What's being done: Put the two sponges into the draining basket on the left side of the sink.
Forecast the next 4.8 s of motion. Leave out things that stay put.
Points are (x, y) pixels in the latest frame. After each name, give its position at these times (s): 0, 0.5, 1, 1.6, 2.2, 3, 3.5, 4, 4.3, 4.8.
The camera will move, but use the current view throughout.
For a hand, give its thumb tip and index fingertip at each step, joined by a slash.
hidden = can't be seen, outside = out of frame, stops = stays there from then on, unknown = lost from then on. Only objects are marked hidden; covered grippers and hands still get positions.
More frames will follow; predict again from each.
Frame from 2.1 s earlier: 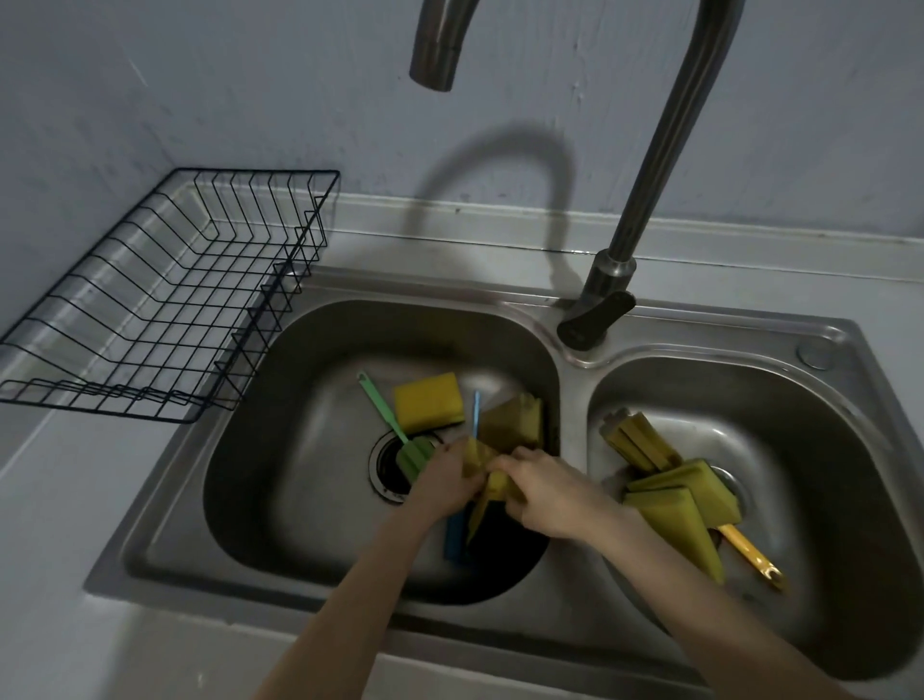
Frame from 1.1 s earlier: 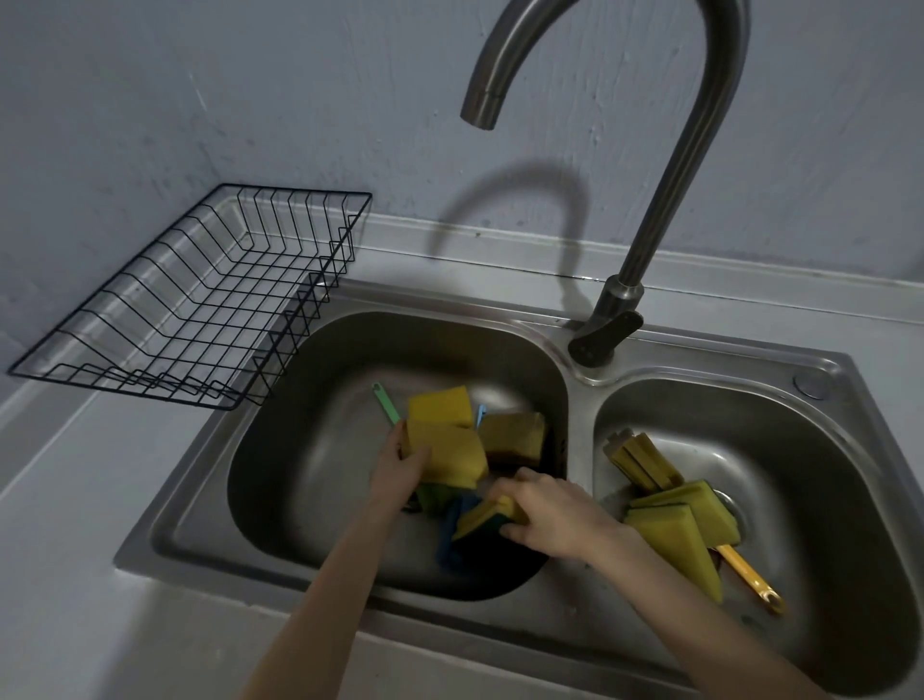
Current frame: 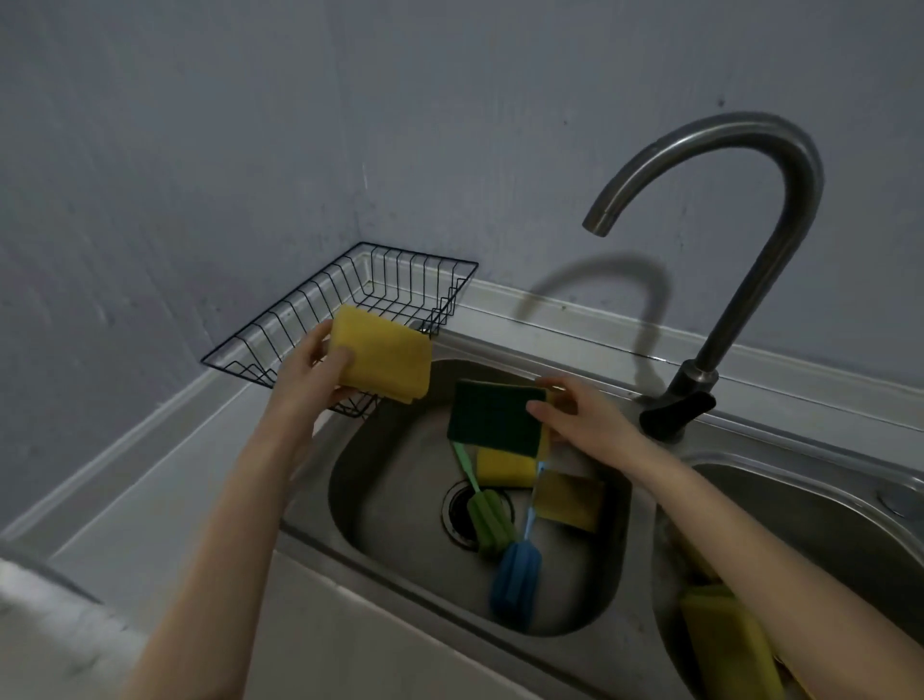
yellow sponge with green scouring pad: (498, 417) (438, 320) (408, 281) (388, 290) (386, 298) (379, 294) stops
yellow sponge with green scouring pad: (380, 354) (318, 304) (325, 288) (320, 300) (324, 304) (327, 302) (364, 306) (366, 312) (362, 321) (363, 320)
left hand: (345, 341)/(329, 311) (276, 286)/(279, 271) (286, 268)/(290, 257) (285, 278)/(283, 267) (289, 283)/(288, 271) (320, 287)/(301, 258) (368, 296)/(348, 251) (358, 310)/(349, 291) (350, 315)/(338, 296) (345, 309)/(341, 300)
right hand: (525, 399)/(528, 374) (462, 300)/(465, 303) (420, 256)/(426, 266) (401, 270)/(409, 283) (392, 288)/(414, 289) (373, 265)/(393, 265) (346, 279)/(363, 286) (366, 297)/(376, 290) (366, 311)/(383, 303) (375, 308)/(388, 308)

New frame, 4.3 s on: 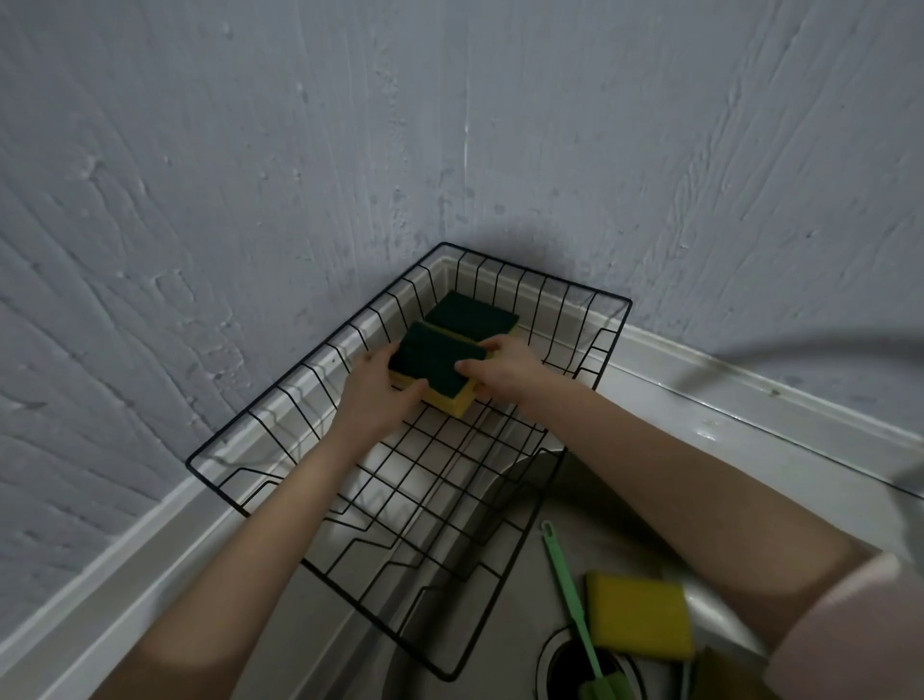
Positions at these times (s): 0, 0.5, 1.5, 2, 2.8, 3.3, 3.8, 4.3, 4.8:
yellow sponge with green scouring pad: (640, 616) (640, 616) (640, 616) (640, 616) (655, 616) (652, 615) (670, 556) (683, 469) (421, 412)
yellow sponge with green scouring pad: (729, 678) (729, 678) (729, 678) (729, 678) (703, 673) (704, 675) (748, 660) (769, 571) (642, 430)
left hand: (427, 378)/(409, 338) (420, 369)/(413, 346) (441, 369)/(434, 333) (669, 499)/(665, 403) (674, 680)/(665, 574) (666, 661)/(671, 565) (688, 602)/(685, 509) (705, 524)/(677, 386) (445, 463)/(394, 353)
right hand: (451, 366)/(473, 347) (462, 360)/(479, 355) (525, 357)/(533, 315) (706, 529)/(714, 444) outside/(715, 641) outside/(715, 625) (745, 665)/(772, 589) (798, 585)/(839, 497) (667, 441)/(667, 351)

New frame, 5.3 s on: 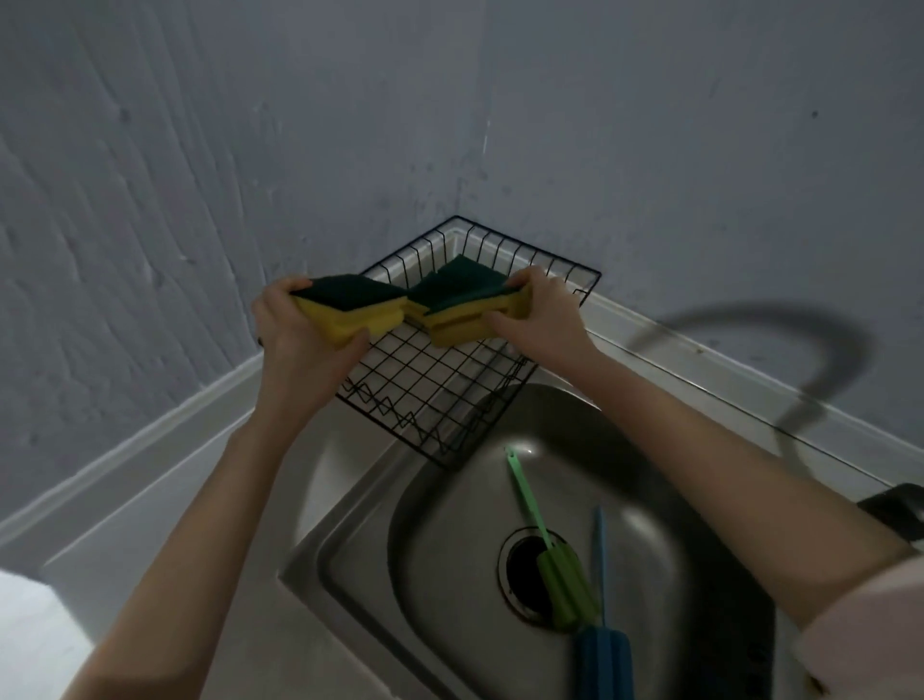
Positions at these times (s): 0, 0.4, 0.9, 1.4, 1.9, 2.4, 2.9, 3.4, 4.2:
yellow sponge with green scouring pad: (351, 307) (320, 311) (322, 316) (330, 326) (389, 323) (380, 353) (384, 361) (386, 366) (369, 357)
yellow sponge with green scouring pad: (475, 313) (419, 316) (409, 339) (413, 330) stops
left hand: (357, 332)/(298, 281) (333, 336)/(268, 296) (335, 338)/(273, 306) (342, 349)/(281, 309) (379, 344)/(351, 282) (358, 363)/(359, 321) (345, 351)/(360, 320) (363, 355)/(356, 338) (512, 419)/(511, 361)
right hand: (480, 315)/(496, 284) (423, 325)/(448, 301) (406, 350)/(438, 334) (404, 343)/(435, 326) (430, 312)/(424, 319) (406, 353)/(406, 362) (393, 369)/(402, 364) (396, 373)/(408, 373) (549, 475)/(571, 392)

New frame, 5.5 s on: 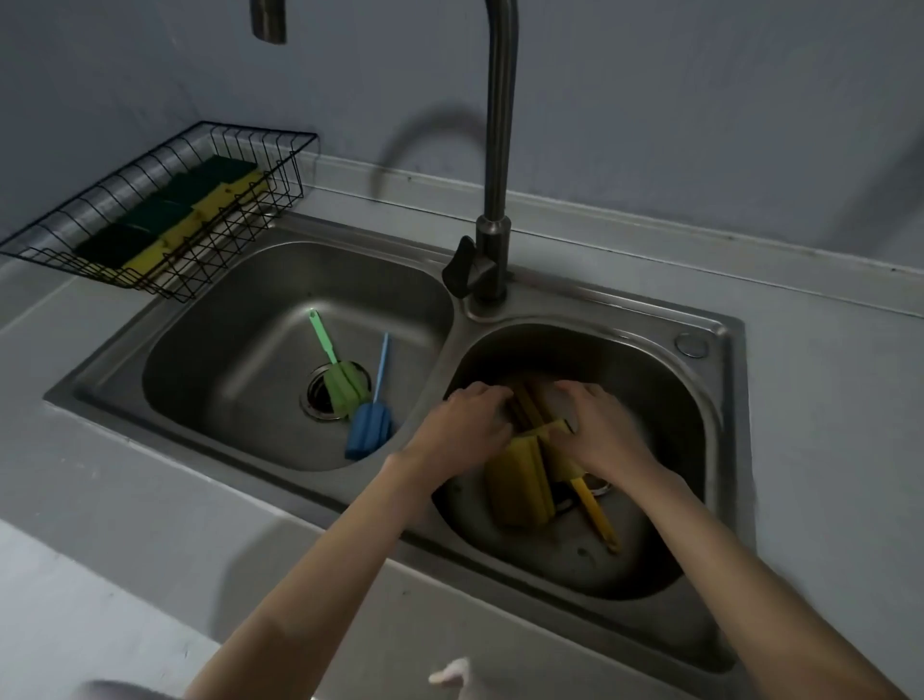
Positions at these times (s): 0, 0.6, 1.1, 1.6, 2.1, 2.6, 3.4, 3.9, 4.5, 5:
yellow sponge with green scouring pad: (556, 449) (551, 438) (548, 428) (494, 349) (304, 310) (182, 235) (200, 135) (194, 130) (208, 152) (205, 150)
yellow sponge with green scouring pad: (517, 482) (532, 477) (537, 477) (469, 420) (218, 374) (61, 279) (40, 171) (82, 162) (105, 181) (100, 179)
left hand: (511, 420)/(514, 383) (520, 476)/(522, 416) (531, 477)/(517, 422) (467, 412)/(449, 347) (229, 363)/(217, 299) (82, 275)/(65, 226) (48, 160)/(28, 130) (95, 159)/(70, 132) (117, 179)/(92, 155) (107, 178)/(96, 158)
right hand: (544, 425)/(552, 374) (552, 459)/(556, 409) (546, 444)/(562, 406) (505, 364)/(534, 317) (316, 319)/(350, 258) (200, 243)/(226, 192) (216, 144)/(220, 101) (215, 138)/(205, 107) (238, 167)/(223, 137) (205, 163)/(220, 137)

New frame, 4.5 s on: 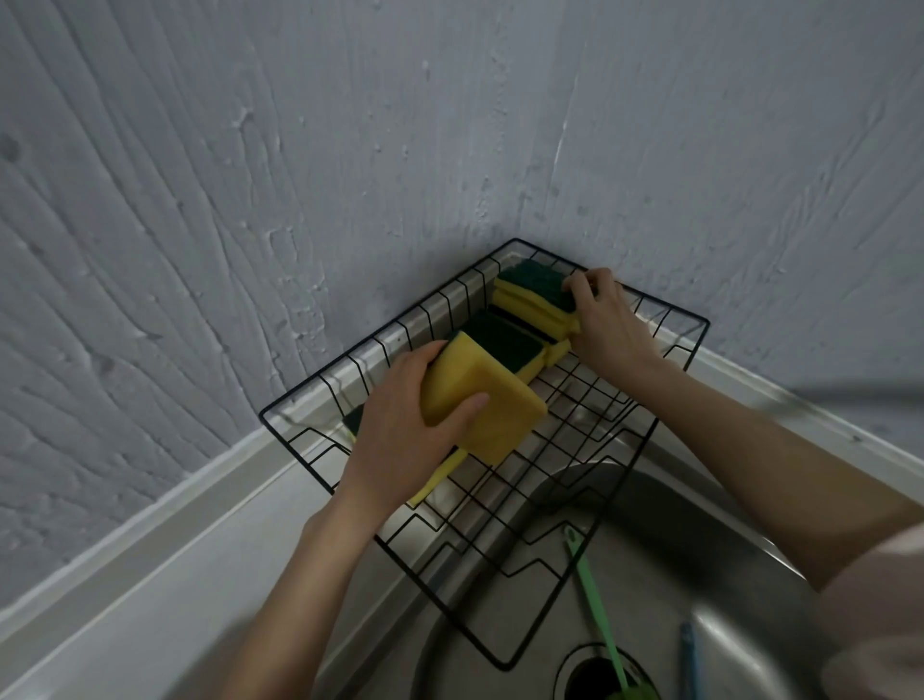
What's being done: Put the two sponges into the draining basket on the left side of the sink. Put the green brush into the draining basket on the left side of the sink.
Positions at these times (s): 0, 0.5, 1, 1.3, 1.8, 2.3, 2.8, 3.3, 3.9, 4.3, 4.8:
yellow sponge with green scouring pad: (484, 398) (485, 400) (489, 394) (490, 370) (484, 369) (515, 317) (502, 309) (496, 324) (507, 330) stops
left hand: (491, 387)/(453, 325) (493, 399)/(458, 331) (495, 384)/(463, 318) (501, 366)/(462, 297) (472, 366)/(452, 298) (440, 372)/(435, 318) (429, 389)/(439, 356) (444, 436)/(448, 392) (450, 452)/(452, 401) (576, 460)/(574, 401) (794, 655)/(777, 575)
right hand: (576, 334)/(567, 287) (540, 322)/(565, 286) (538, 322)/(568, 283) (515, 299)/(506, 295) (542, 355)/(484, 357) (525, 315)/(531, 291) (495, 328)/(520, 299) (487, 356)/(519, 316) (523, 362)/(542, 296) (680, 402)/(679, 341) (808, 610)/(801, 548)

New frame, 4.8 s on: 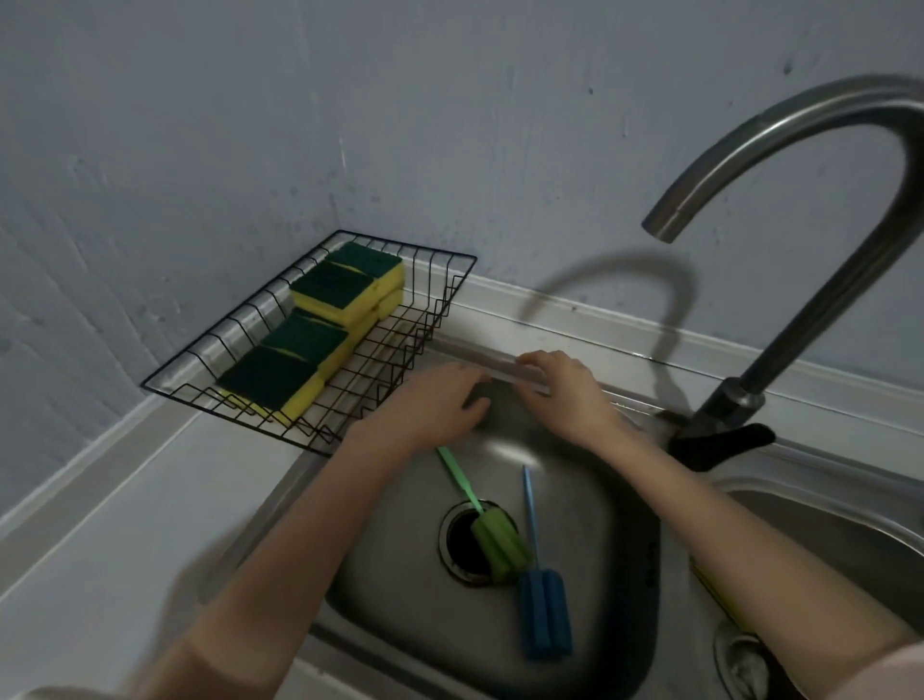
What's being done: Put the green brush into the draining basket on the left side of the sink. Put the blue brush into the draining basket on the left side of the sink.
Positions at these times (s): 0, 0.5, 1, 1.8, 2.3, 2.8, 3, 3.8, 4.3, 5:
green sponge brush: (484, 517) (484, 517) (481, 524) (501, 440) (402, 282) (277, 331) (287, 361) (294, 391) stops
left hand: (491, 400)/(493, 373) (493, 482)/(489, 458) (489, 514)/(489, 533) (504, 463)/(502, 443) (412, 319)/(411, 295) (285, 344)/(291, 337) (293, 372)/(299, 377) (295, 373)/(303, 381) (454, 380)/(465, 370) (521, 585)/(511, 584)
right hand: (514, 387)/(516, 362) (505, 492)/(509, 467) (485, 531)/(498, 502) (514, 481)/(518, 437) (441, 333)/(428, 285) (318, 346)/(307, 316) (333, 372)/(318, 345) (350, 376)/(332, 341) (477, 413)/(473, 376) (530, 604)/(551, 570)

